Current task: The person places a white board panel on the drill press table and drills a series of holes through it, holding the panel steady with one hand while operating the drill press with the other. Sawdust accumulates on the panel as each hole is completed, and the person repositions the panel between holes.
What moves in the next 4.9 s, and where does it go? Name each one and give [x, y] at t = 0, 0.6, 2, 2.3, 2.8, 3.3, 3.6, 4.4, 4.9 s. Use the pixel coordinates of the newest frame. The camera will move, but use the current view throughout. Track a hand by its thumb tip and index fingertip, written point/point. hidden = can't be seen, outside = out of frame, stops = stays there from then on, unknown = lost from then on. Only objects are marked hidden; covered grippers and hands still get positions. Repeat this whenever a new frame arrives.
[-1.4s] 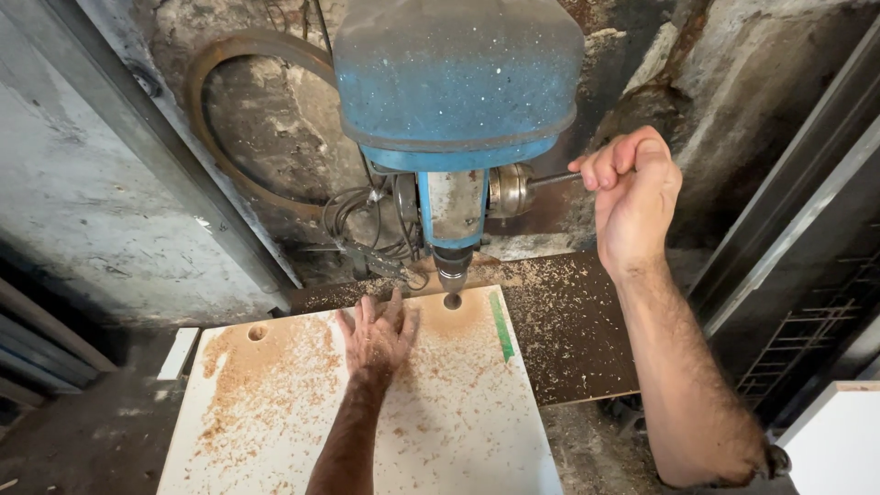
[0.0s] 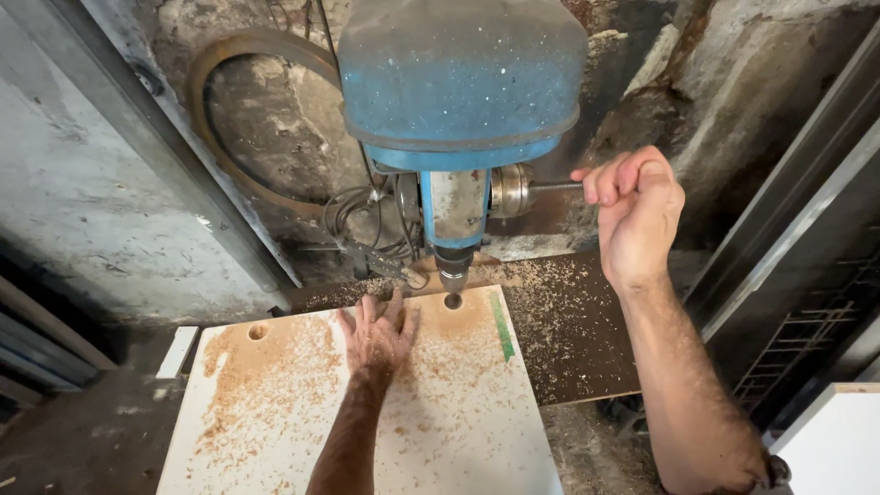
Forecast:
right hand: [648, 161]/[627, 188] [649, 169]/[626, 195] [649, 176]/[624, 203] [648, 179]/[622, 206] [650, 178]/[622, 206] [643, 184]/[622, 208] [649, 181]/[624, 209] [649, 187]/[624, 212] [648, 172]/[624, 199]

